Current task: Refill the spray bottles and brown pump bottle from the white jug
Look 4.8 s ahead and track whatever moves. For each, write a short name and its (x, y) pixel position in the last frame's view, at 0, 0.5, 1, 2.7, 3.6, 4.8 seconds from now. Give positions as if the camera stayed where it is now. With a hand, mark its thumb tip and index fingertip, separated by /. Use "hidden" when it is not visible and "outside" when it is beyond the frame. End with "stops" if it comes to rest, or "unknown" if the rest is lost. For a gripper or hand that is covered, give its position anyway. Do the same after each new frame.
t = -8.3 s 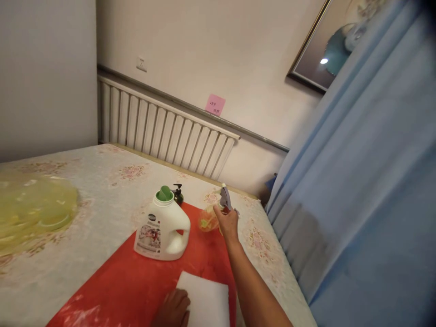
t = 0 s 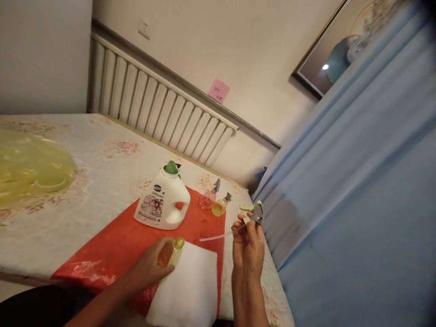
white detergent jug with green spout: (162, 199) (162, 199) (162, 199) (163, 191) (212, 239) (215, 244)
clear yellow spray bottle body: (170, 254) (156, 231) (152, 229) (150, 229) (157, 225) (159, 227)
gray trigger spray head with tube: (255, 215) (206, 206) hidden (180, 229) (180, 229) hidden
left hand: (171, 264)/(175, 242) (160, 238)/(163, 221) (155, 237)/(158, 219) (147, 239)/(158, 219) (157, 234)/(164, 215) (159, 234)/(167, 218)
right hand: (248, 220)/(248, 214) (205, 213)/(206, 213) unknown

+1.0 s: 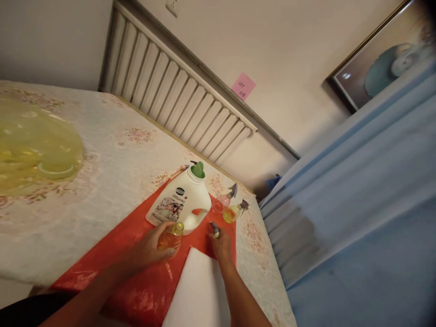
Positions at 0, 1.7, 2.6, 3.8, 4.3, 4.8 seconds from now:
white detergent jug with green spout: (181, 201) (182, 191) (241, 260) (246, 268) stops
clear yellow spray bottle body: (169, 236) (169, 237) (175, 232) stops
left hand: (173, 247)/(176, 224) (167, 251)/(177, 226) (176, 243)/(183, 220) (177, 243)/(186, 224) stops

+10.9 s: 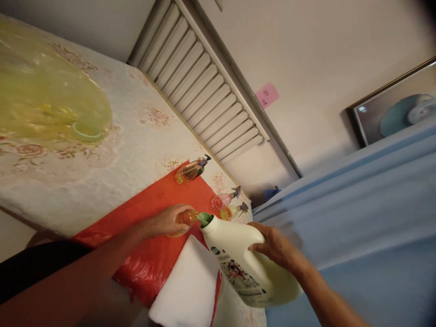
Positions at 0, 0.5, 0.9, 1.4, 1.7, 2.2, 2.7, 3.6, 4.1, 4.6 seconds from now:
white detergent jug with green spout: (249, 262) (249, 262) (249, 261) (249, 262) (249, 262) (249, 261) (250, 262) (250, 261) (242, 264) (236, 223)
clear yellow spray bottle body: (186, 218) (186, 218) (186, 219) (186, 218) (186, 218) (186, 217) (186, 218) (186, 218) (185, 220) (184, 227)
left hand: (188, 226)/(195, 212) (189, 227)/(195, 213) (188, 227)/(195, 212) (189, 227)/(196, 213) (188, 227)/(196, 213) (189, 227)/(195, 212) (189, 226)/(196, 212) (189, 227)/(195, 212) (183, 232)/(191, 208) (190, 237)/(194, 220)
right hand: (251, 247)/(244, 231) (250, 246)/(244, 232) (250, 247)/(244, 232) (250, 247)/(244, 231) (251, 247)/(245, 232) (250, 246)/(245, 231) (249, 246)/(244, 231) (250, 246)/(245, 231) (247, 250)/(241, 235) (252, 225)/(252, 217)

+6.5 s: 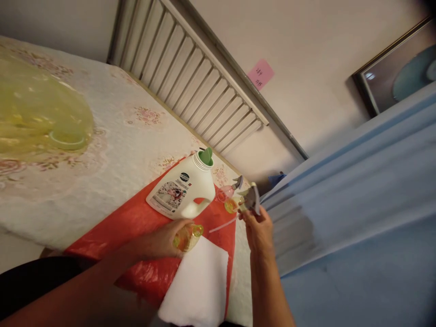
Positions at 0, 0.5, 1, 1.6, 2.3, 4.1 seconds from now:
gray trigger spray head with tube: (250, 199) (243, 202) (206, 221) (210, 222) stops
right hand: (244, 209)/(244, 204) (231, 213)/(233, 204) (198, 233)/(201, 222) (196, 232)/(203, 226) (200, 231)/(201, 223) (183, 243)/(194, 228)

